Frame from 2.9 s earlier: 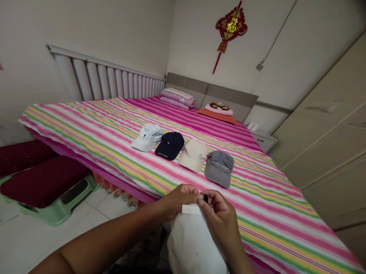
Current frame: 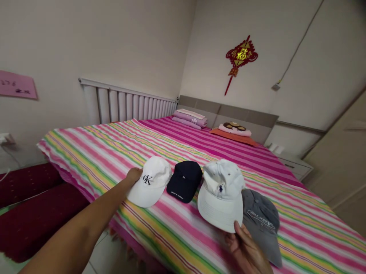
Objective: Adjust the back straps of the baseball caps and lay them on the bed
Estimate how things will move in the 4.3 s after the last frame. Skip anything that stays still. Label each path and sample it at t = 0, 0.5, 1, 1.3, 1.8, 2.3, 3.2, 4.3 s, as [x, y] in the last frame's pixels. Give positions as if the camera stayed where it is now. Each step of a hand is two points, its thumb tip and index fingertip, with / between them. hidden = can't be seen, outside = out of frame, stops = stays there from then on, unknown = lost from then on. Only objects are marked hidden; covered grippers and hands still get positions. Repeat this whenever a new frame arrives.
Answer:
pale blue Polo baseball cap: [221, 193] [246, 252] outside hidden hidden hidden hidden hidden

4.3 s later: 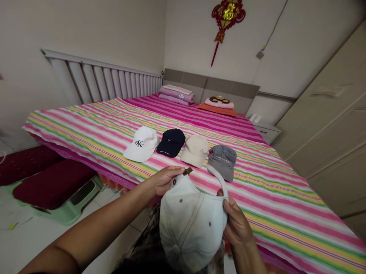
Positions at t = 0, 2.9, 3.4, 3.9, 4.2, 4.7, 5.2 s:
pale blue Polo baseball cap: [192, 221] [142, 141] stops
gray Always baseball cap: [223, 161] [223, 161] [223, 161] [223, 161] [222, 159] [209, 189] [201, 207]
left hand: [187, 170]/[187, 172] [134, 137]/[135, 140] unknown

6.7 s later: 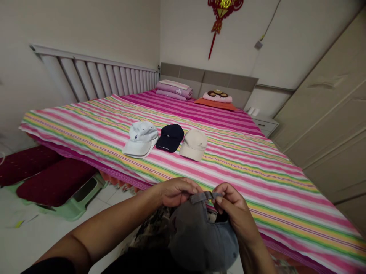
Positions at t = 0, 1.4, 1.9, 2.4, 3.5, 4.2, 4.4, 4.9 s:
gray Always baseball cap: [203, 234] [193, 233] [197, 223] [196, 222] [196, 220] [176, 211] [172, 210] [141, 197]
left hand: [196, 196]/[204, 197] [205, 194]/[202, 195] [206, 193]/[207, 195] [206, 194]/[206, 196] [198, 183]/[196, 183] [177, 178]/[179, 163] [179, 198]/[181, 200] [144, 154]/[147, 158]
right hand: [215, 195]/[217, 196] [214, 204]/[204, 192] [218, 191]/[212, 196] [217, 189]/[211, 192] [218, 183]/[218, 193] [211, 162]/[207, 168] [200, 155]/[195, 160] [162, 181]/[152, 185]

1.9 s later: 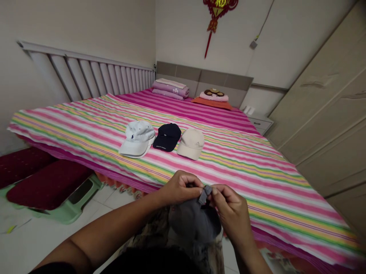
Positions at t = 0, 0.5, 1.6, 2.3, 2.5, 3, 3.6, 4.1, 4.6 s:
gray Always baseball cap: [194, 221] [193, 220] [193, 218] [173, 210] [169, 209] [137, 197] [139, 189] [133, 110] [135, 134]
left hand: [203, 191]/[204, 193] [203, 192]/[203, 194] [195, 181]/[193, 181] [174, 177]/[176, 162] [176, 197]/[178, 199] [141, 154]/[144, 157] [122, 195]/[129, 188] [109, 105]/[115, 101] [120, 131]/[124, 131]
right hand: [214, 188]/[209, 194] [214, 187]/[208, 190] [214, 181]/[215, 191] [208, 161]/[204, 167] [197, 154]/[192, 158] [159, 180]/[150, 184] [160, 167]/[159, 168] [164, 181]/[168, 185] [170, 190]/[173, 194]

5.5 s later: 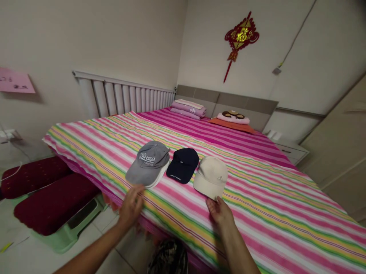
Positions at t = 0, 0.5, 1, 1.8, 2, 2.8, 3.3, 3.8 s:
beige baseball cap: [211, 177] [215, 189] outside outside hidden hidden outside outside
left hand: [143, 196]/[144, 189] [178, 217]/[181, 214] [207, 240]/[212, 229] outside outside outside outside [213, 251]/[210, 254]
right hand: [216, 194]/[214, 193] [227, 212]/[227, 209] unknown

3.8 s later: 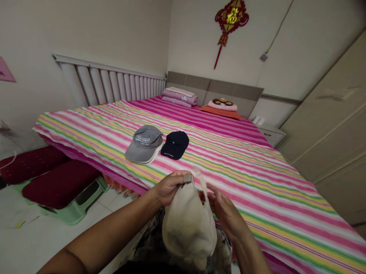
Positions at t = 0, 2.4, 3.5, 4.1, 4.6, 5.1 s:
beige baseball cap: [189, 222] [143, 134] [144, 144] [163, 150] [165, 147] [165, 147]
navy baseball cap: [176, 145] [176, 145] [178, 142] [209, 156] [192, 188] [205, 198]
left hand: [190, 179]/[189, 185] [129, 147]/[130, 144] [137, 156]/[136, 154] [153, 160]/[152, 157] [177, 167]/[181, 167] [188, 186]/[192, 172]
right hand: [214, 192]/[204, 189] [184, 187]/[180, 188] [183, 149]/[180, 149] [213, 176]/[215, 172] [196, 223]/[194, 213] [246, 198]/[217, 184]

